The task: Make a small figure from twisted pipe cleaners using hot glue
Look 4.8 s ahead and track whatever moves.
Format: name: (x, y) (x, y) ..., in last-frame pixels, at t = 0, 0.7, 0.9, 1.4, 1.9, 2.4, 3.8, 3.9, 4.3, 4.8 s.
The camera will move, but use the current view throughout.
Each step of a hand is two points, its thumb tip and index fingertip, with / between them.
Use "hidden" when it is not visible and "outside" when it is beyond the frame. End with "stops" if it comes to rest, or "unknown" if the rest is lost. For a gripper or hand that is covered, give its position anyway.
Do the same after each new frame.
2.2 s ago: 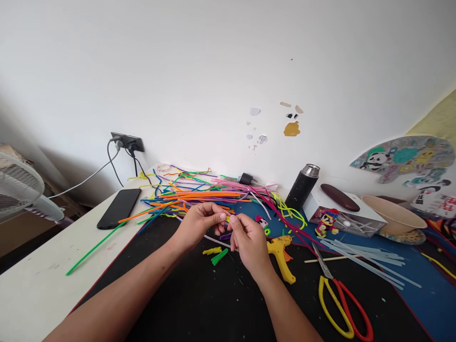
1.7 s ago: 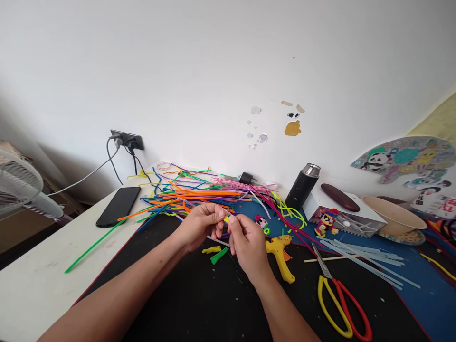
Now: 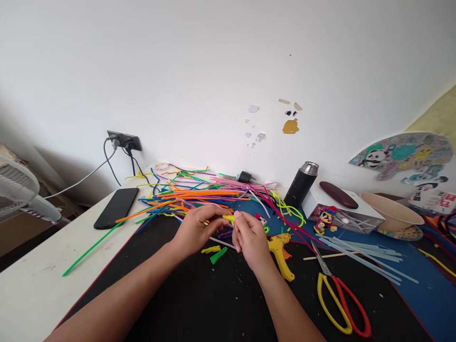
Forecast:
small twisted yellow pipe cleaner piece: (229, 219) (228, 217) (227, 217) (226, 216) (247, 207) (269, 199) (253, 202) stops
left hand: (227, 219)/(231, 217) (227, 217)/(230, 224) (228, 218)/(228, 227) (227, 217)/(223, 228) (225, 216)/(224, 224) (224, 214)/(223, 217) (221, 213)/(223, 216) (221, 211)/(223, 214) (221, 210)/(222, 213) (219, 208)/(221, 210)
right hand: (235, 210)/(239, 231) (230, 215)/(230, 233) (230, 214)/(232, 235) (230, 213)/(232, 234) (226, 218)/(223, 231) (275, 194)/(263, 202) (256, 199)/(247, 204) stops

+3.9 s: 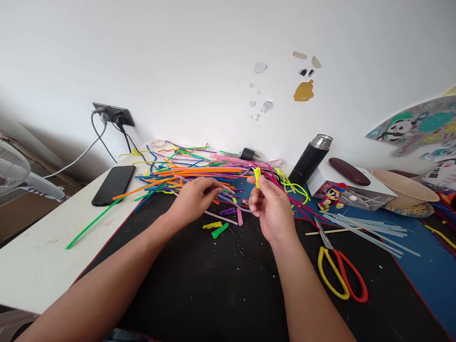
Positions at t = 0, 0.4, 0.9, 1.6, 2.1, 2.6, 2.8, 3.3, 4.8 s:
small twisted yellow pipe cleaner piece: (257, 177) (258, 176) (256, 177) (254, 178) (251, 179) (226, 190) (225, 193) (240, 222) (242, 235)
left hand: (221, 188)/(223, 191) (221, 186)/(223, 190) (219, 185)/(221, 186) (217, 180)/(218, 179) (216, 176)/(216, 173) (225, 191)/(228, 183) (228, 195)/(227, 196) (236, 219)/(238, 221) (201, 199)/(197, 205)
right hand: (260, 174)/(249, 180) (260, 175)/(249, 180) (259, 175)/(248, 181) (257, 175)/(246, 182) (254, 177)/(243, 184) (230, 189)/(227, 204) (227, 192)/(223, 206) (257, 176)/(248, 186) (238, 184)/(232, 195)

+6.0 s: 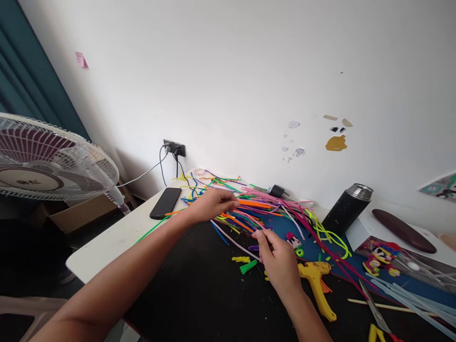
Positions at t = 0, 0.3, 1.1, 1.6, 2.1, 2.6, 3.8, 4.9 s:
left hand: (242, 206)/(236, 213) (253, 223)/(252, 230) (261, 206)/(259, 213) (267, 197)/(264, 203) (236, 171)/(234, 179) (210, 215)/(223, 193) (223, 199)/(226, 197) (245, 209)/(246, 213)
right hand: (258, 231)/(252, 237) (258, 228)/(251, 237) (250, 216)/(245, 229) (250, 211)/(243, 223) (259, 218)/(251, 225) (260, 231)/(252, 235) (252, 240)/(246, 247) (283, 222)/(273, 228)

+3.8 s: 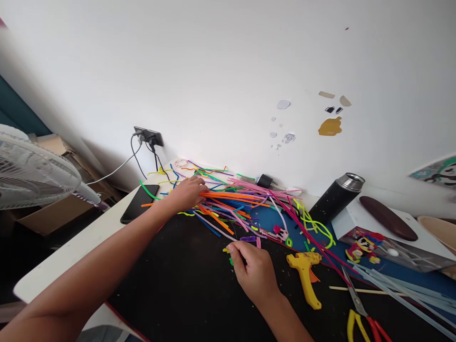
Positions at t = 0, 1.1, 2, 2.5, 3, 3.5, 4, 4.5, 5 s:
long purple pipe cleaner: hidden hidden hidden hidden hidden (266, 193) (270, 160) (237, 188) (237, 198)
bunch of orange and multicolored pipe cleaners: (212, 198) (215, 197) (214, 200) (214, 198) (214, 199) (225, 214) stops
left hand: (204, 196)/(209, 192) (227, 208)/(229, 211) (223, 213)/(224, 217) (228, 215)/(230, 219) (252, 218)/(251, 218) (267, 187)/(264, 189) (286, 120)/(277, 128) (221, 179)/(222, 181) (216, 190)/(218, 192)
right hand: (232, 246)/(227, 253) (266, 227)/(256, 232) (285, 219)/(274, 225) (278, 219)/(268, 227) (280, 219)/(270, 226) (280, 220)/(268, 227) (278, 219)/(268, 226) (282, 219)/(267, 221) (272, 221)/(260, 230)

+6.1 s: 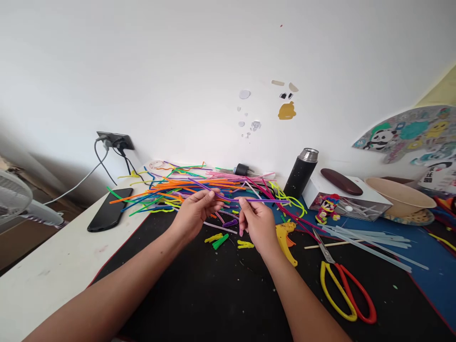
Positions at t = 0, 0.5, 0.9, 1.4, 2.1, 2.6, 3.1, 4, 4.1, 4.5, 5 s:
long purple pipe cleaner: (246, 200) (236, 206) (218, 209) (214, 209) (210, 202) stops
left hand: (216, 191)/(218, 190) (234, 214)/(232, 222) (216, 197)/(219, 206) (218, 202)/(217, 208) (202, 187)/(202, 195) (199, 185)/(200, 194) (202, 188)/(204, 196) stops
right hand: (240, 197)/(239, 212) (233, 201)/(230, 213) (221, 213)/(224, 232) (215, 221)/(220, 239) (223, 209)/(220, 221) (227, 203)/(225, 226) (228, 203)/(217, 223) (228, 204)/(219, 224) (230, 203)/(219, 224) (232, 201)/(220, 221) (232, 200)/(219, 222)

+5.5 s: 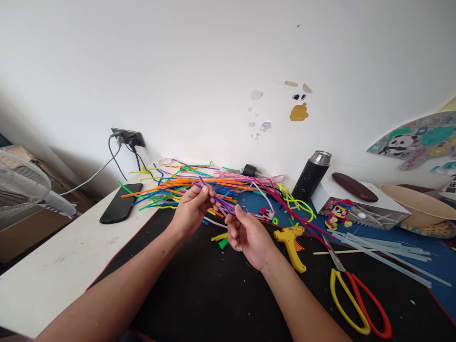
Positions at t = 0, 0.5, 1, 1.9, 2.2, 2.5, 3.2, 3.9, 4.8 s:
long purple pipe cleaner: (219, 200) (219, 200) (220, 200) (219, 199) (219, 200) (218, 200) (235, 190) (228, 213) (233, 203)
left hand: (212, 187)/(213, 195) (211, 187)/(212, 194) (211, 186)/(212, 195) (211, 186)/(212, 195) (212, 186)/(211, 194) (211, 186)/(212, 193) (224, 184)/(225, 186) (224, 204)/(223, 207) (221, 197)/(218, 215)
right hand: (236, 203)/(227, 221) (235, 205)/(227, 219) (235, 206)/(227, 220) (236, 205)/(227, 219) (236, 206)/(226, 220) (234, 207)/(227, 223) (253, 195)/(249, 209) (253, 195)/(250, 209) (259, 194)/(261, 218)

